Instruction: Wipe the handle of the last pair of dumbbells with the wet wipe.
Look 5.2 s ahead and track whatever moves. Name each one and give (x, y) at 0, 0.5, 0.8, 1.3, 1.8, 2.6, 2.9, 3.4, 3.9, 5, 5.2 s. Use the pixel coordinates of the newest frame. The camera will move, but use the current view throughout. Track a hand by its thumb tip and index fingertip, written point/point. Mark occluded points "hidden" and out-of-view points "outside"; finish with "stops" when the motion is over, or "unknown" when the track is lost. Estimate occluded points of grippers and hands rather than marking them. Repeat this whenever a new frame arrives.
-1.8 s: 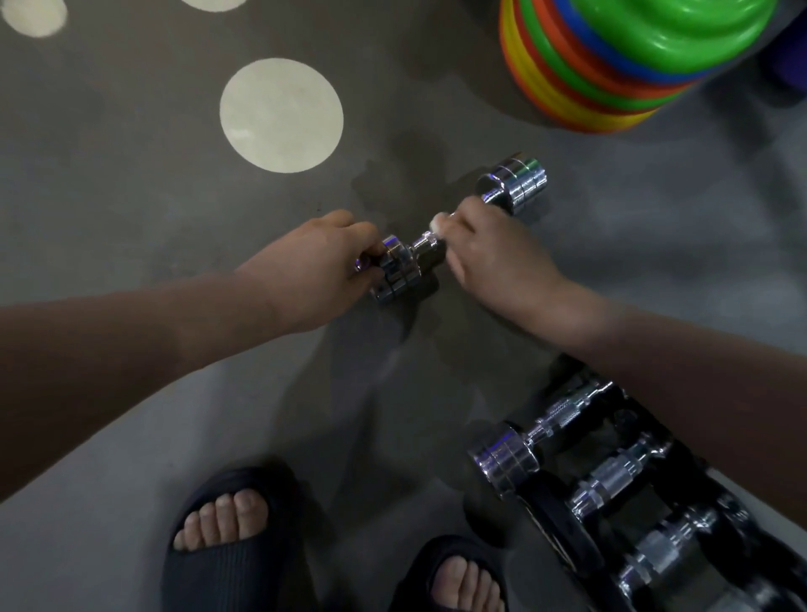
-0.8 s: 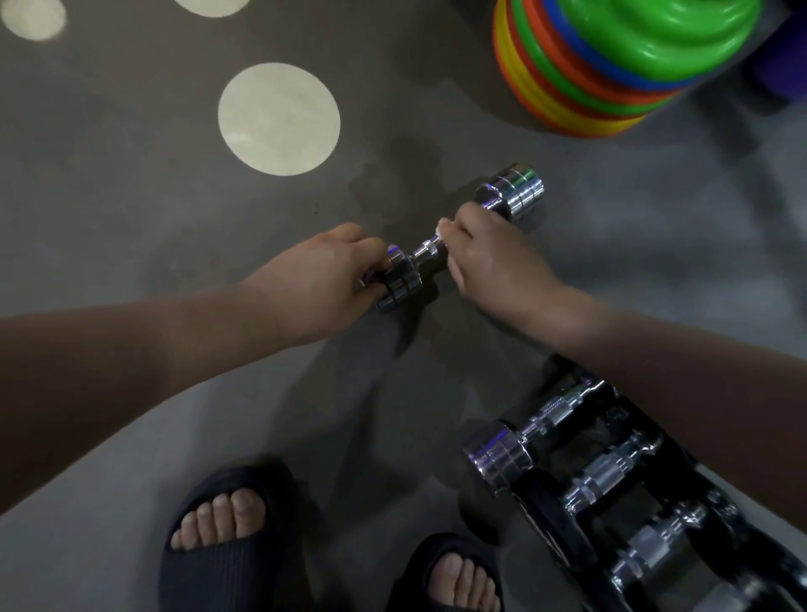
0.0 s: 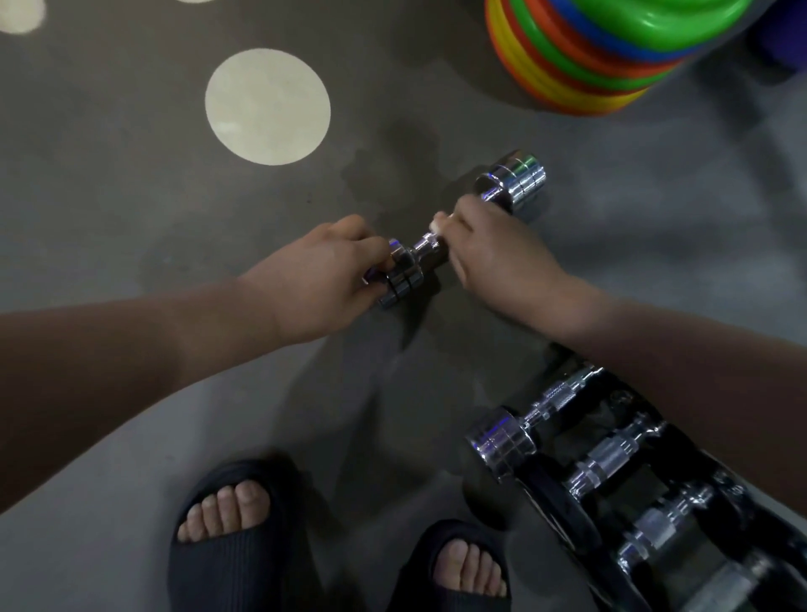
small chrome dumbbell: (453, 227) (450, 232) (451, 229) (453, 234) (454, 235) (453, 234) (454, 234) (455, 236) (459, 245) (470, 254) (471, 254)
white wet wipe: (435, 227) (458, 215) (468, 212) (471, 226) (479, 233) (471, 228) (467, 214) (465, 222) (471, 226) (489, 236) (491, 230)
left hand: (383, 288)/(382, 279) (374, 291)/(379, 279) (374, 285)/(380, 275) (381, 293)/(390, 257) (380, 291)/(389, 258) (377, 285)/(392, 250) (381, 289)/(398, 251) (386, 294)/(399, 261) (387, 309)/(395, 279) (392, 313)/(416, 295) (392, 315)/(409, 298)
right hand: (454, 238)/(451, 224) (471, 231)/(470, 205) (476, 219)/(476, 214) (482, 242)/(483, 222) (494, 226)/(481, 219) (483, 231)/(485, 229) (468, 223)/(473, 224) (474, 220)/(471, 220) (492, 229)/(482, 221) (497, 241)/(503, 228) (497, 236)/(499, 228)

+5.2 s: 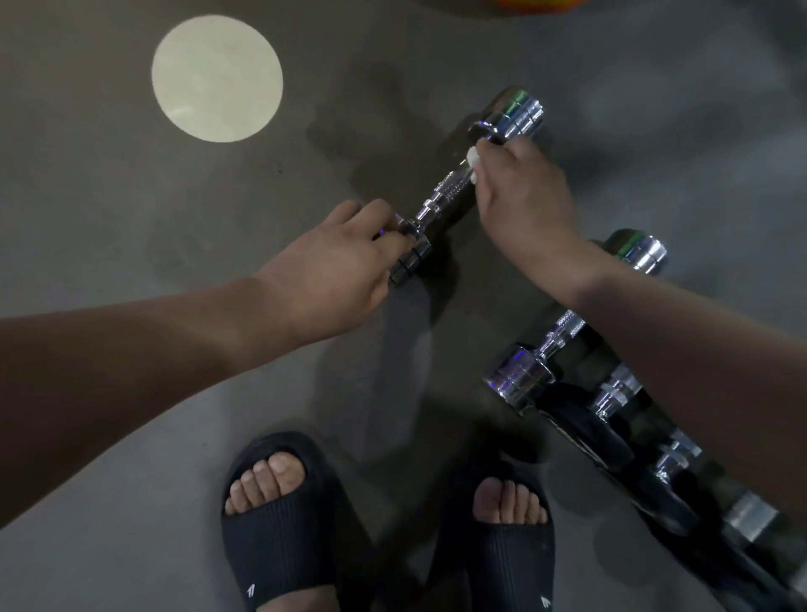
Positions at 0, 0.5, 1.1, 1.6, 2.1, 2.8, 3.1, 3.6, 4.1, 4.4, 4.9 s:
small chrome dumbbell: (453, 187) (462, 192) (460, 196) (470, 199) (468, 202) (483, 212) (483, 214) (491, 217) (500, 233) (504, 234) (501, 227)
white wet wipe: (473, 159) (426, 223) (473, 180) (433, 231) (478, 184) (493, 189) (442, 244) (489, 210) (514, 254) (528, 276) (524, 222)
left hand: (381, 266)/(399, 247) (397, 272)/(405, 257) (389, 284)/(412, 261) (386, 303)/(414, 279) (372, 307)/(407, 272) (394, 315)/(422, 300) (395, 315)/(421, 298) (400, 341)/(424, 317) (412, 362)/(449, 322) (389, 385)/(416, 341) (444, 285)/(417, 254)
right hand: (480, 163)/(482, 156) (443, 237)/(430, 218) (481, 186)/(477, 178) (451, 245)/(437, 230) (486, 184)/(482, 177) (496, 192)/(494, 181) (457, 253)/(438, 237) (491, 211)/(483, 204) (525, 244)/(511, 243) (554, 258)/(534, 254) (527, 226)/(527, 230)

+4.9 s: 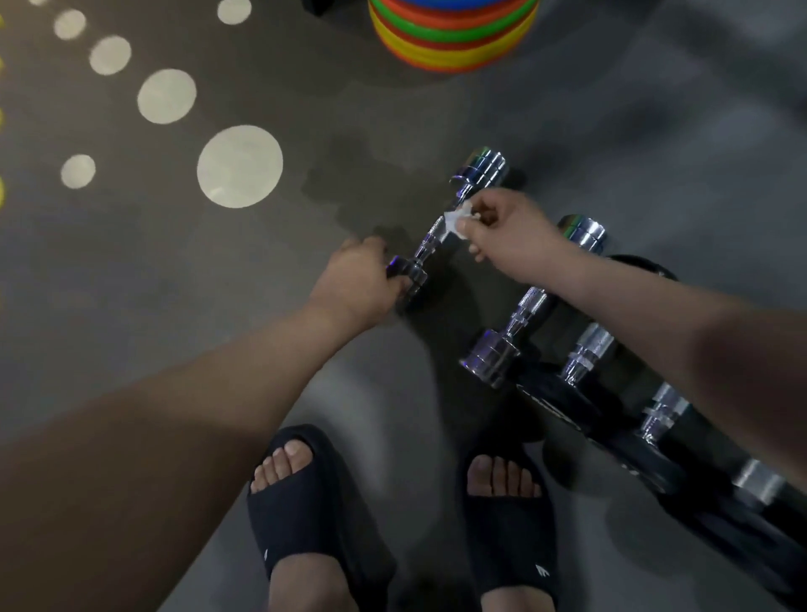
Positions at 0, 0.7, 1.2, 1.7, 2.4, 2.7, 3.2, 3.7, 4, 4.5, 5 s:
small chrome dumbbell: (441, 227) (459, 233) (459, 237) (463, 239) (465, 241) (465, 242) (465, 243) (466, 244) (476, 252) (491, 263) (491, 262)
white wet wipe: (458, 220) (462, 234) (440, 255) (456, 241) (455, 264) (451, 261) (453, 257) (473, 220) (474, 242) (468, 289) (480, 268)
left hand: (403, 279)/(382, 260) (434, 307)/(405, 277) (431, 302)/(408, 278) (441, 308)/(418, 282) (442, 309)/(419, 286) (441, 311)/(419, 287) (444, 315)/(422, 290) (445, 313)/(425, 292) (436, 308)/(429, 288) (460, 317)/(444, 304) (467, 312)/(448, 282)
right hand: (461, 223)/(461, 226) (469, 234)/(459, 224) (444, 253)/(444, 258) (458, 234)/(466, 242) (457, 246)/(467, 243) (452, 268)/(453, 255) (460, 258)/(454, 259) (483, 217)/(493, 220) (483, 244)/(487, 253) (473, 292)/(472, 293) (484, 266)/(492, 272)

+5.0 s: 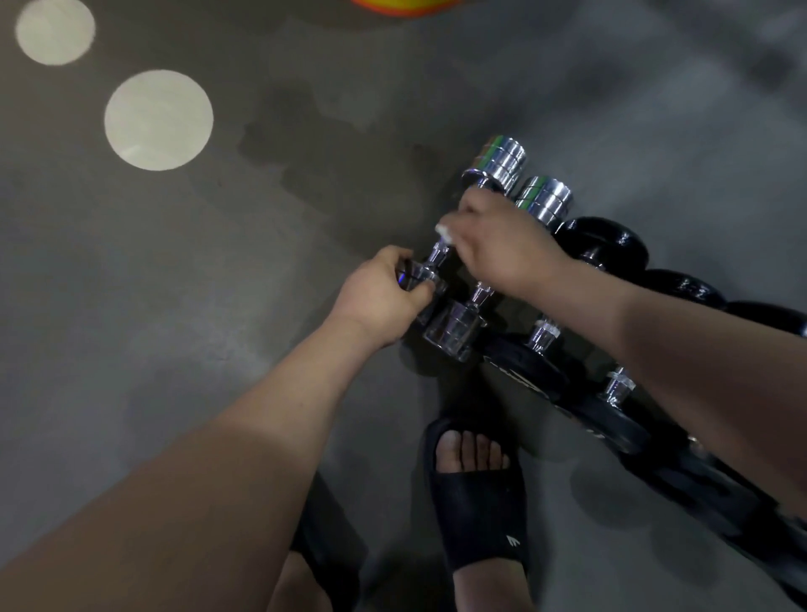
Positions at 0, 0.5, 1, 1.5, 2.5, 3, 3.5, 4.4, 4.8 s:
white wet wipe: (444, 233) (454, 206) (430, 260) (466, 202) (465, 234) (480, 210) (444, 258) (454, 238) (418, 229)
left hand: (431, 282)/(410, 251) (431, 283)/(407, 249) (425, 283)/(403, 272) (427, 283)/(404, 277) (425, 282)/(404, 275) (426, 283)/(404, 274) (422, 282)/(398, 271) (414, 247)/(417, 229) (417, 220)/(418, 217)
right hand: (448, 232)/(456, 239) (485, 213)/(476, 206) (441, 263)/(437, 260) (477, 202)/(479, 210) (472, 229)/(474, 232) (496, 221)/(489, 210) (456, 258)/(455, 258) (463, 242)/(468, 238) (447, 287)/(465, 290)

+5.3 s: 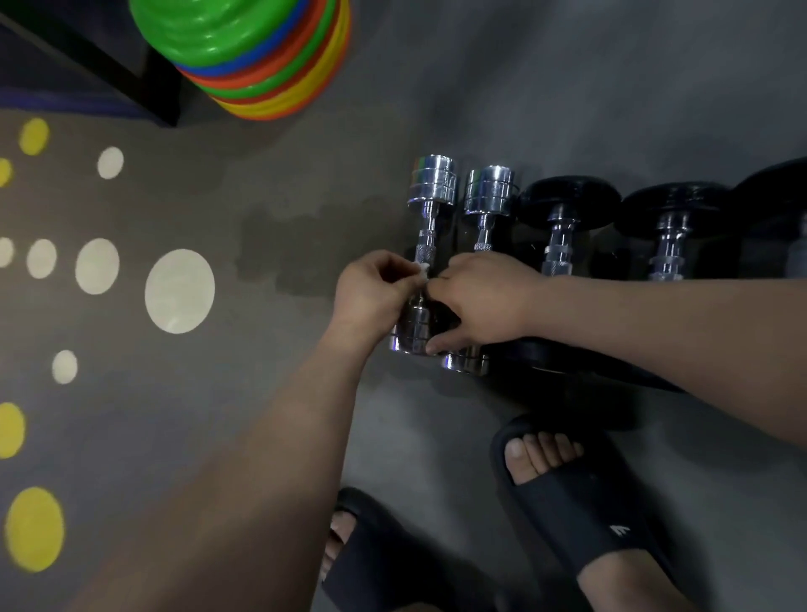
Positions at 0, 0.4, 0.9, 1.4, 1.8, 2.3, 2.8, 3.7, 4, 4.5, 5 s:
white wet wipe: (420, 274) (421, 258) (423, 229) (417, 225) (427, 223) (434, 227) (425, 253) (418, 220) (417, 246) (422, 290) (413, 301)
left hand: (422, 278)/(417, 275) (425, 267)/(415, 270) (429, 231)/(420, 237) (418, 228)/(415, 231) (429, 230)/(430, 228) (429, 234)/(425, 231) (429, 246)/(419, 256) (419, 221)/(419, 222) (418, 251)/(412, 254) (409, 295)/(415, 291) (438, 338)/(411, 309)
right hand: (424, 348)/(435, 297) (426, 346)/(438, 299) (427, 347)/(447, 308) (426, 344)/(450, 305) (427, 341)/(447, 306) (432, 337)/(453, 306) (431, 336)/(454, 306) (442, 323)/(451, 314) (439, 320)/(457, 317) (458, 288)/(448, 285) (443, 293)/(421, 278)

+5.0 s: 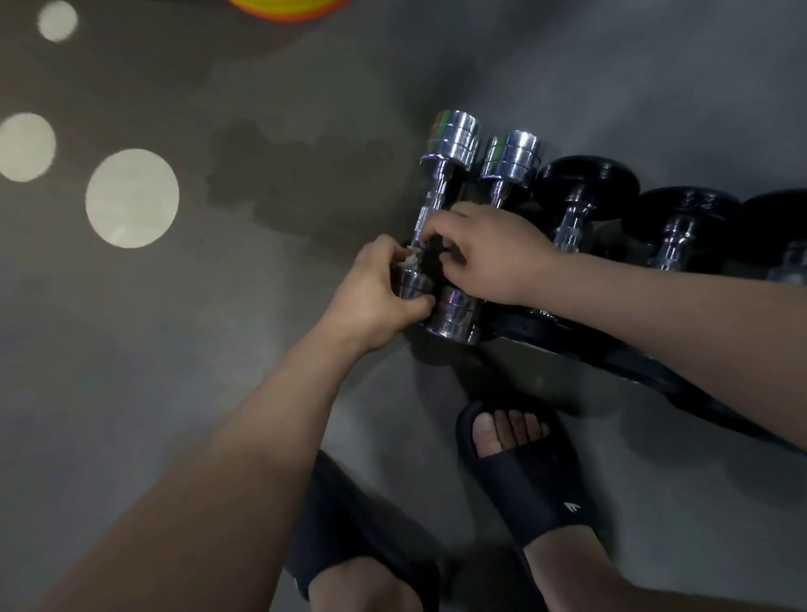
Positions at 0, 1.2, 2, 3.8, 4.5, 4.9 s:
small chrome dumbbell: (427, 216) (431, 221) (427, 220) (394, 210) (424, 224) (424, 223)
white wet wipe: (411, 259) (431, 243) (424, 207) (407, 221) (397, 266) (402, 259)
left hand: (429, 302)/(407, 267) (423, 258)/(416, 243) (430, 297)/(394, 293) (376, 289)/(361, 292) (381, 313)/(376, 304) (351, 318)/(371, 308)
right hand: (444, 256)/(423, 236) (438, 254)/(428, 234) (426, 221)/(439, 215) (403, 225)/(404, 220) (412, 267)/(406, 274) (426, 257)/(415, 263)

